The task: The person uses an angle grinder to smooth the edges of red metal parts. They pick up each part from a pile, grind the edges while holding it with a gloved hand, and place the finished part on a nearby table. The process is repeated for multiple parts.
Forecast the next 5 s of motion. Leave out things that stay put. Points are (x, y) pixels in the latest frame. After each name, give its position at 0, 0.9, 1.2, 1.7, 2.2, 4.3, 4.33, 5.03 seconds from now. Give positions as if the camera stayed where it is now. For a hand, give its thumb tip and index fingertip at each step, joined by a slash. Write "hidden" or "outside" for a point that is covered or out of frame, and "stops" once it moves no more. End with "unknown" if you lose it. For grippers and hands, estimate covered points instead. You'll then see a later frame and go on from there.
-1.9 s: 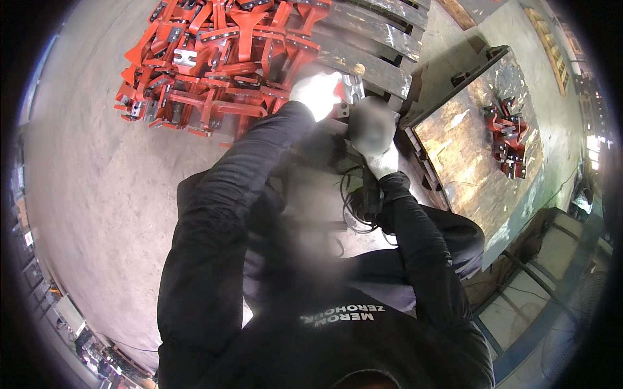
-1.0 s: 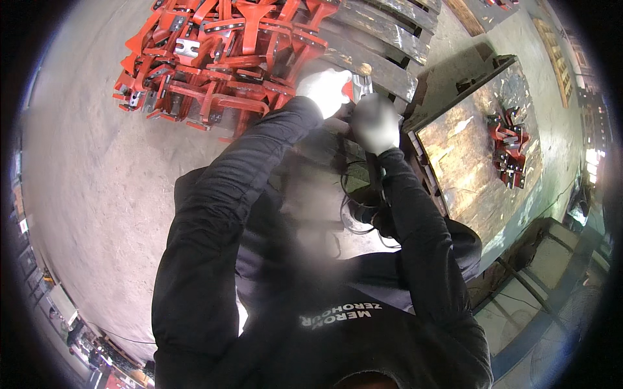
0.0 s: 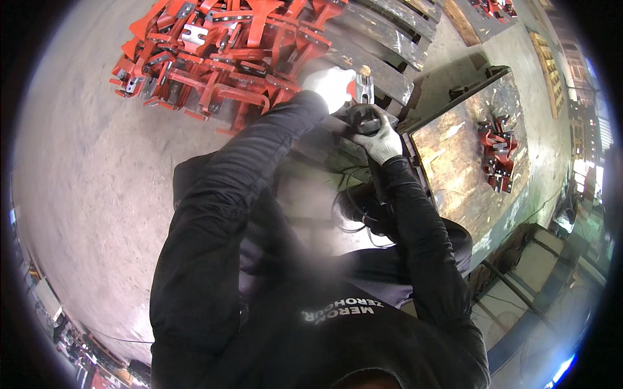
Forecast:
angle grinder: (371, 141) (368, 134) (372, 131) (372, 125) (379, 144) (480, 163) (474, 160) (467, 151)
red metal bracket with forked end: (192, 40) (192, 40) (192, 40) (192, 40) (192, 40) (198, 47) (191, 49) (286, 17)
left hand: (350, 95)/(350, 75) (349, 96)/(349, 75) (350, 96)/(349, 76) (348, 95)/(349, 77) (348, 95)/(347, 75) (197, 50)/(186, 47) (188, 48)/(183, 45) (276, 29)/(263, 1)
right hand: (353, 139)/(373, 110) (352, 124)/(373, 98) (353, 116)/(373, 92) (359, 104)/(370, 80) (366, 131)/(384, 108) (518, 141)/(510, 125) (516, 137)/(507, 121) (506, 129)/(497, 119)

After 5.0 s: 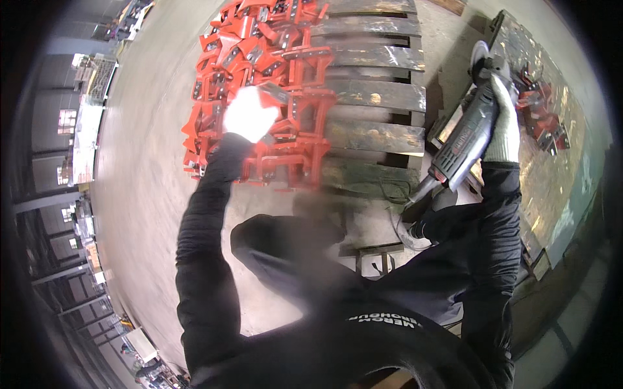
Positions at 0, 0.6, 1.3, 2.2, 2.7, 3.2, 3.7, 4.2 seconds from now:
angle grinder: (469, 129) (487, 137) (423, 156) (411, 168) (405, 160) stops
red metal bracket with forked end: (267, 103) (367, 158) (335, 126) (316, 115) (325, 113) (321, 112) (323, 111) (328, 115)
left hand: (273, 109)/(254, 93) (371, 162)/(355, 145) (335, 132)/(323, 111) (315, 125)/(305, 110) (320, 123)/(309, 105) (315, 120)/(306, 104) (323, 124)/(309, 105) (324, 130)/(312, 111)
right hand: (491, 82)/(483, 78) (510, 95)/(504, 92) (410, 123)/(421, 100) (395, 134)/(393, 127) (380, 146)/(397, 106) (379, 150)/(393, 108) (381, 153)/(395, 112) (382, 148)/(398, 108)

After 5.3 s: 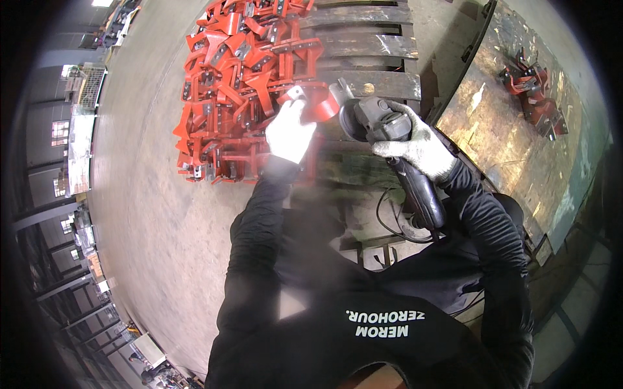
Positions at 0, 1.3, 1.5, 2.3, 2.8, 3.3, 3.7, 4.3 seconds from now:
angle grinder: (404, 160) (407, 136) (407, 138) (387, 120) (384, 121) (386, 123) (388, 124) (387, 129)
red metal bracket with forked end: (318, 104) (338, 128) (340, 128) (357, 133) (367, 138) (355, 130) (356, 131) (310, 116)
left hand: (309, 119)/(305, 102) (335, 141)/(334, 119) (339, 145)/(339, 121) (336, 123)/(355, 117) (345, 126)/(362, 121) (330, 121)/(351, 115) (328, 121)/(350, 117) (298, 109)/(295, 101)
right hand: (378, 150)/(387, 104) (387, 110)/(404, 80) (387, 112)/(406, 81) (383, 130)/(384, 85) (379, 134)/(380, 88) (387, 131)/(382, 91) (380, 134)/(383, 93) (371, 150)/(385, 94)

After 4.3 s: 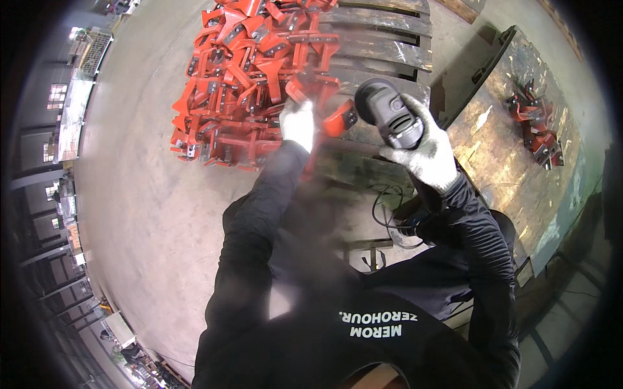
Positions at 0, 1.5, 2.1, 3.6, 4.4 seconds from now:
angle grinder: (401, 134) (411, 151) (395, 138) (395, 144) (397, 144)
red metal bracket with forked end: (319, 110) (328, 102) (337, 109) (330, 108) (318, 103)
left hand: (309, 100)/(306, 92) (302, 96)/(317, 95) (329, 101)/(342, 101) (316, 103)/(329, 101) (302, 99)/(316, 98)
right hand: (383, 152)/(403, 100) (391, 142)/(409, 101) (369, 142)/(391, 92) (372, 154)/(389, 103) (382, 160)/(398, 108)

